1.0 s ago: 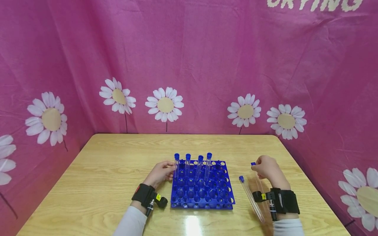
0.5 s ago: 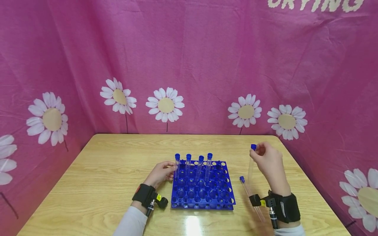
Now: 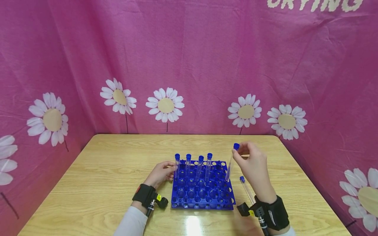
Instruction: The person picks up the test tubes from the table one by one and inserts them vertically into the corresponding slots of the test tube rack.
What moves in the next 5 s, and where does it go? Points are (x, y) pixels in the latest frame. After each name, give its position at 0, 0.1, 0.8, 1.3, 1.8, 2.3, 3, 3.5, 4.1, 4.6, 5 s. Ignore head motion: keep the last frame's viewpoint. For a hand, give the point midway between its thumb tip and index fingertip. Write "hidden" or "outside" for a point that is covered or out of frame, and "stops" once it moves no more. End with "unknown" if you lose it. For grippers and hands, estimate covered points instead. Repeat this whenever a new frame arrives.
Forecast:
clear test tube with blue cap: (232, 163) (228, 163) (220, 168) stops
clear test tube with blue cap: (252, 199) (252, 199) (252, 199) (252, 199) (252, 199) (252, 199) (252, 199) (251, 195) (250, 191) (249, 182) (247, 173)
right hand: (236, 148) (233, 149) (225, 154) (222, 157) (223, 156) (239, 152) (244, 173) (245, 178) (245, 176) (246, 164) (246, 155)

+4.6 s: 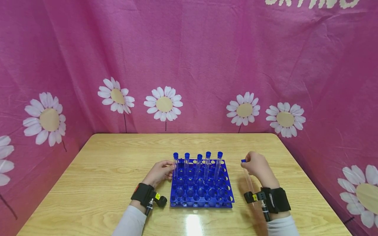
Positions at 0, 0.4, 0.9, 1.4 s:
clear test tube with blue cap: (248, 180) (245, 171) (240, 162) (233, 163)
right hand: (244, 162) (244, 153) (244, 148) (238, 148)

